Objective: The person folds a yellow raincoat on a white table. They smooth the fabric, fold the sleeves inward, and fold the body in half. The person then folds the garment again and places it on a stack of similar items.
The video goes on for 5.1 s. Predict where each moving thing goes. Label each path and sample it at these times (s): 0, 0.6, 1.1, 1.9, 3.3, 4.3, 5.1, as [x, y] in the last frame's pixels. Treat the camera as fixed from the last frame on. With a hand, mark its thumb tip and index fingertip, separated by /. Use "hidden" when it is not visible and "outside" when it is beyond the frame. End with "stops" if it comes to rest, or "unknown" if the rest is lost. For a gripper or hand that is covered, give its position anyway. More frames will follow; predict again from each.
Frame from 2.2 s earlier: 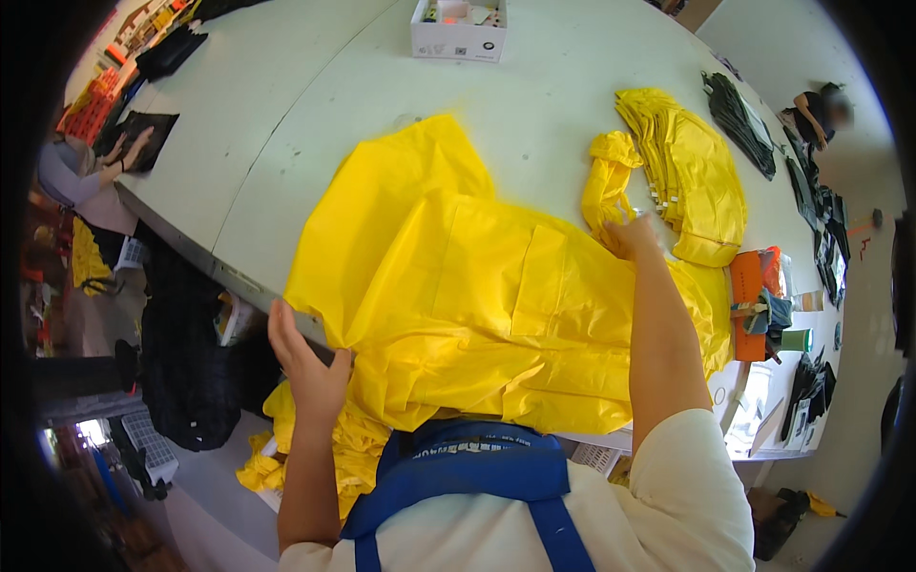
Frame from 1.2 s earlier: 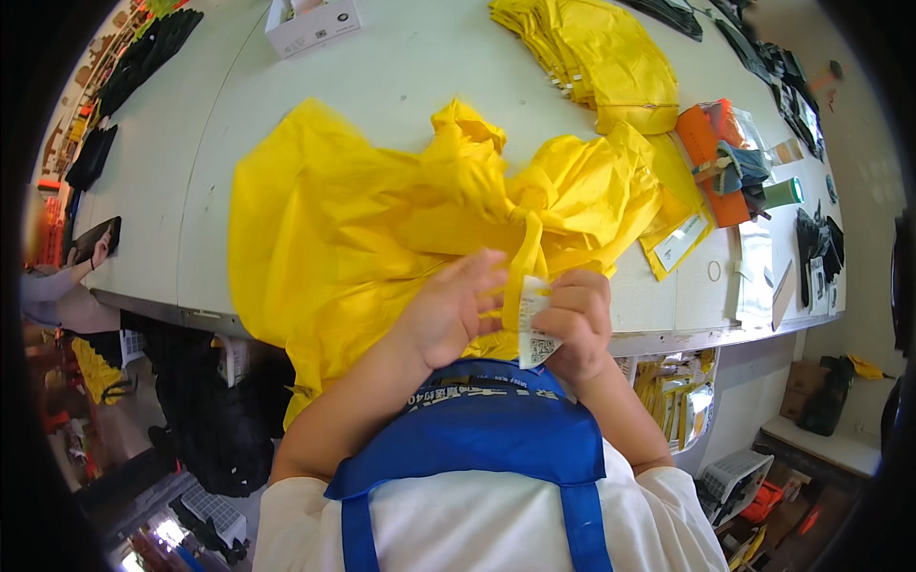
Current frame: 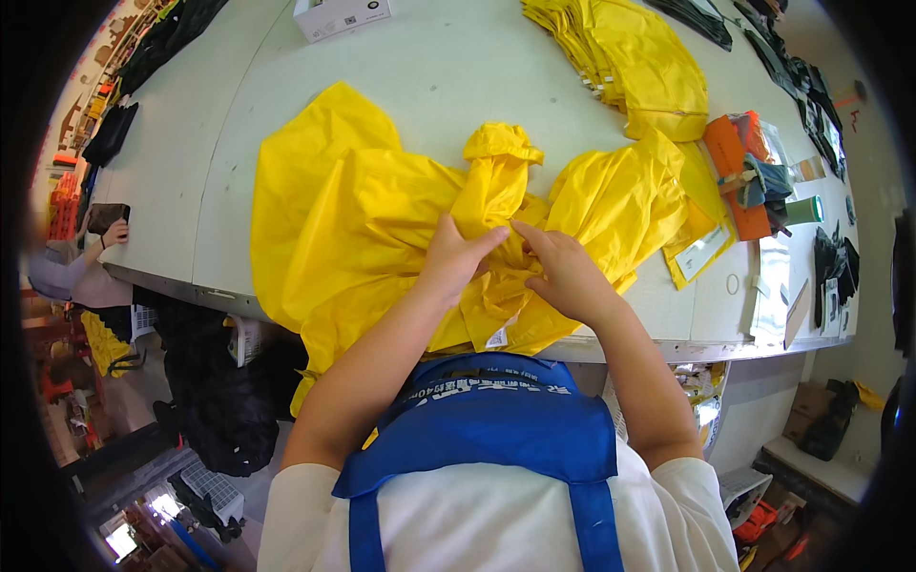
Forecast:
yellow raincoat: [422, 236] [444, 217] [448, 226] [460, 218] [469, 226] [490, 225] [501, 214]
yellow fabric strap with white tag: [512, 246] [566, 217] [594, 243] [578, 256] [557, 216] [871, 253] [860, 159]
left hand: [504, 228]/[489, 219] [478, 275]/[480, 275] [523, 261]/[538, 230] [551, 262]/[581, 240] [545, 206]/[542, 196] [375, 193]/[370, 165] [372, 208]/[361, 188]
right hand: [531, 280]/[521, 223] [594, 224]/[590, 217] [632, 228]/[632, 222] [587, 264]/[592, 253] [560, 265]/[576, 225] unknown

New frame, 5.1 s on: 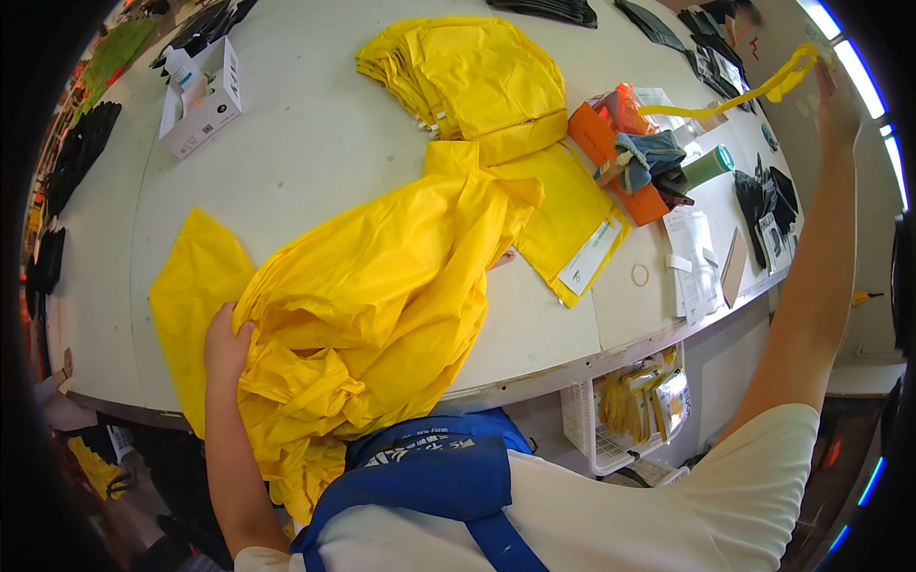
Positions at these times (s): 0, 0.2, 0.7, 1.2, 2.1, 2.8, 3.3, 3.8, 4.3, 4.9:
yellow raincoat: [365, 293] [363, 290] [321, 328] [340, 313] [331, 314] [124, 364] [346, 246] [231, 38] [280, 254] [323, 247]
yellow fabric strap with white tag: [759, 90] [725, 60] [628, 109] stops
left hand: [249, 324]/[237, 307] [251, 328]/[237, 310] [239, 335]/[232, 320] [183, 376]/[156, 371] [178, 384]/[165, 377] [51, 368]/[53, 356] unknown
right hand: [836, 71]/[832, 60] [778, 54]/[770, 48] [418, 270]/[413, 213] [540, 152]/[534, 148] [438, 149]/[469, 120] [803, 227]/[792, 219] unknown

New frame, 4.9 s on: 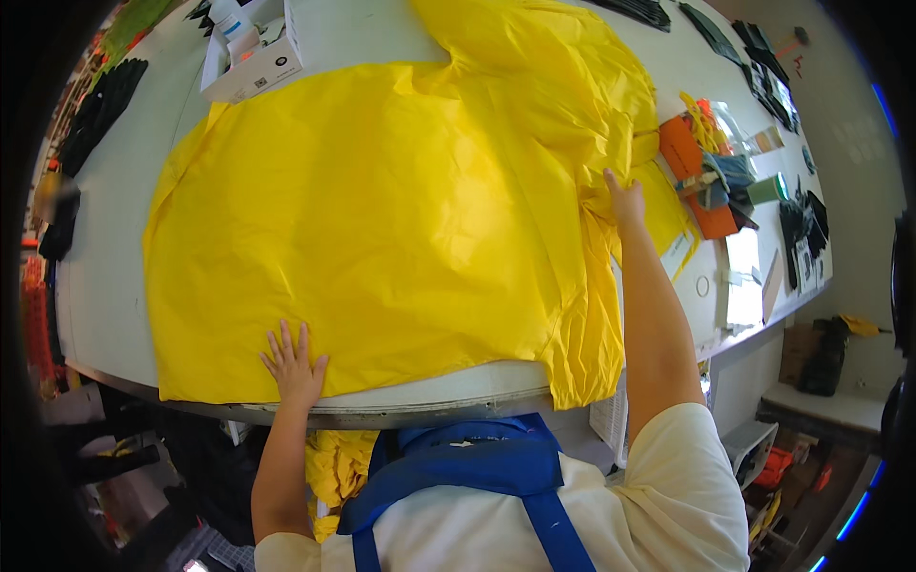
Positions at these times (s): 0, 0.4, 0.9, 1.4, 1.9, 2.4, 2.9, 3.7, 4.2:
yellow raincoat: [408, 229] [422, 257] [374, 241] [363, 252] [313, 257] [315, 219] [362, 248] [376, 263] [428, 257]
left hand: [323, 357]/[304, 326] [377, 404]/[361, 373] [214, 204]/[212, 200] [230, 290]/[229, 280] [72, 319]/[77, 310] [96, 207]/[89, 207] [270, 293]/[249, 274] [316, 350]/[299, 316] [527, 400]/[544, 360]
right hand: [611, 179]/[634, 183] [696, 173]/[706, 155] [561, 61]/[584, 48] [592, 37]/[596, 37] [687, 47]/[690, 49] [678, 46]/[687, 49] [546, 183]/[545, 147] [617, 266]/[637, 245] [604, 397]/[608, 379]

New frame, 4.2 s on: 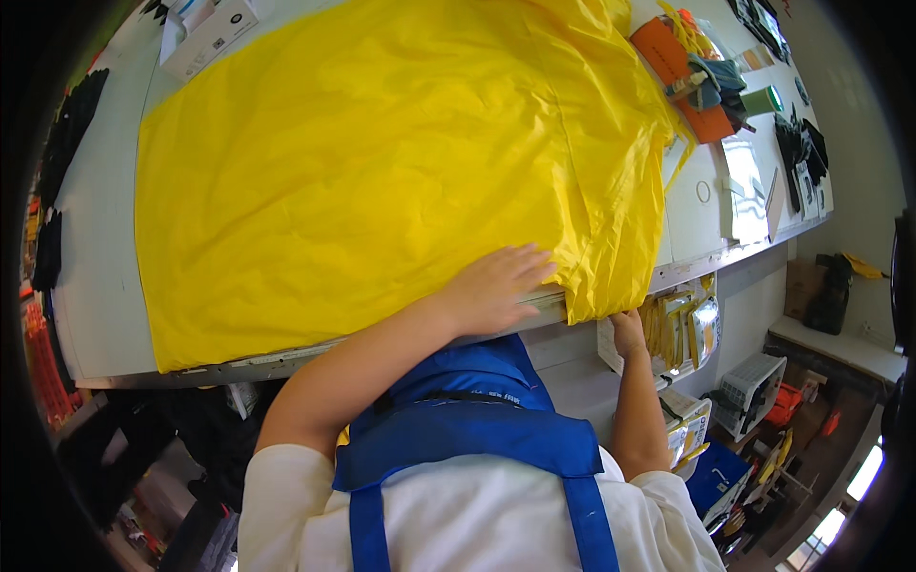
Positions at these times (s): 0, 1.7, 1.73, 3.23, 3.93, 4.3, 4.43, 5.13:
yellow raincoat: [408, 179] [377, 182] [381, 177] [371, 170] [377, 168] [365, 170] [358, 177] [374, 192]
left hand: [524, 313]/[540, 267] [329, 227]/[298, 213] [333, 223]/[305, 207] [403, 231]/[383, 190] [386, 249]/[372, 215] [437, 303]/[433, 277] [407, 310]/[413, 288] [264, 297]/[262, 291]
right hand: [610, 317]/[613, 298] [549, 144]/[547, 131] [501, 153]/[498, 141] [452, 228]/[446, 215] [531, 236]/[514, 251] [459, 231]/[447, 209] [481, 208]/[477, 192] [552, 288]/[518, 264]

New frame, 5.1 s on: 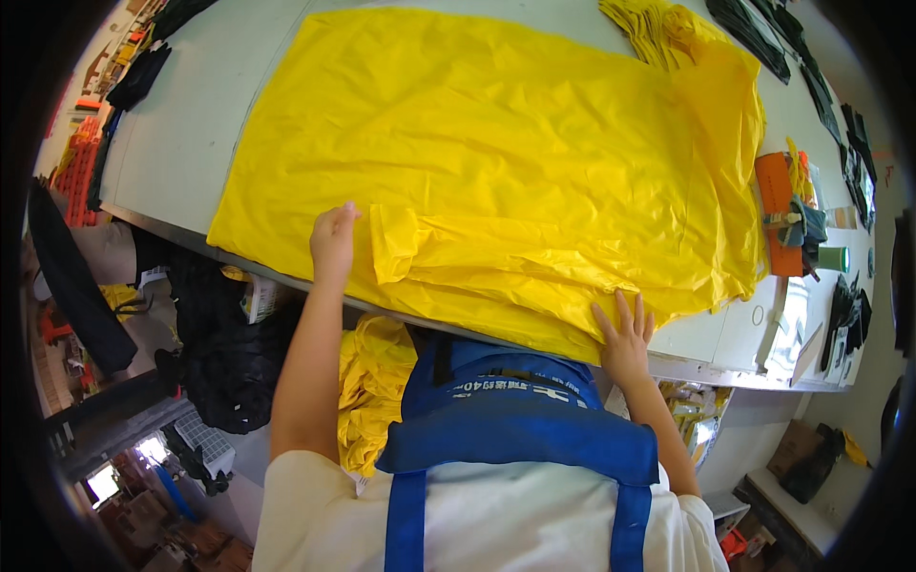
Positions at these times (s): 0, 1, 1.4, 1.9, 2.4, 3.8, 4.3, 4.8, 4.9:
yellow raincoat: [494, 186] [507, 189] [484, 187] [464, 183] [469, 186] [562, 206] [588, 200] [549, 159] [525, 158]
left hand: [363, 223]/[362, 218] [363, 245]/[359, 224] [357, 230]/[350, 204] [261, 261]/[262, 257] [255, 150]/[243, 143] [500, 159]/[500, 168] [661, 120]/[647, 119] [409, 86]/[395, 81] [413, 109]/[406, 109]
right hand: [614, 338]/[597, 305] [721, 266]/[725, 257] [604, 293]/[615, 259] [623, 352]/[614, 336] [702, 218]/[707, 220] [671, 235]/[675, 221] [737, 236]/[737, 229] [642, 183]/[642, 165] [562, 172]/[561, 142]

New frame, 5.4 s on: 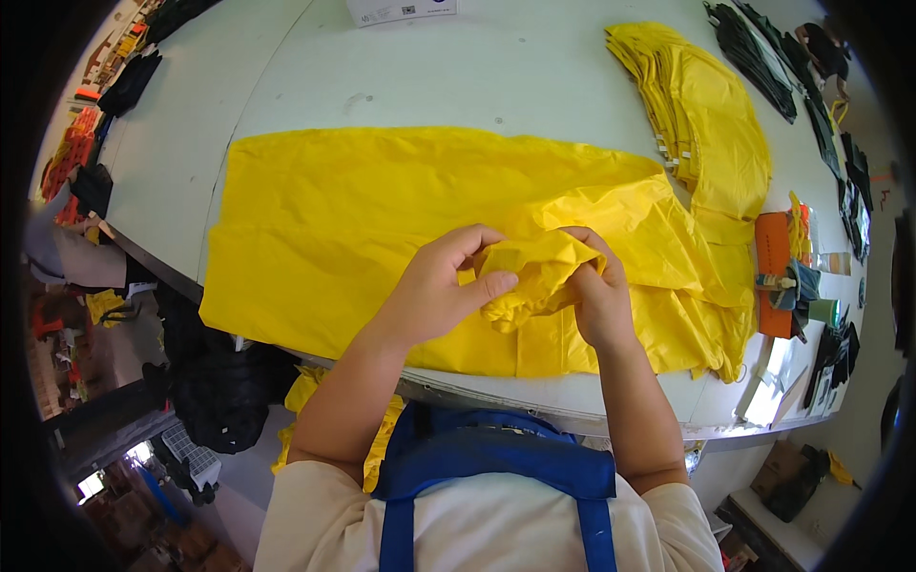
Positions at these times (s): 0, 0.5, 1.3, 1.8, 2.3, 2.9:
yellow raincoat: [479, 250] [499, 264] [539, 262] [537, 252] [494, 250] [516, 246]
left hand: [504, 271]/[500, 242] [527, 296]/[529, 275] [382, 205]/[385, 193] [363, 196]/[367, 184] [399, 195]/[397, 185] [370, 164]/[366, 155]
right hand: [570, 267]/[555, 232] [611, 306]/[604, 266] [651, 288]/[671, 259] [647, 204]/[644, 183] [634, 197]/[648, 176] [615, 222]/[623, 185]

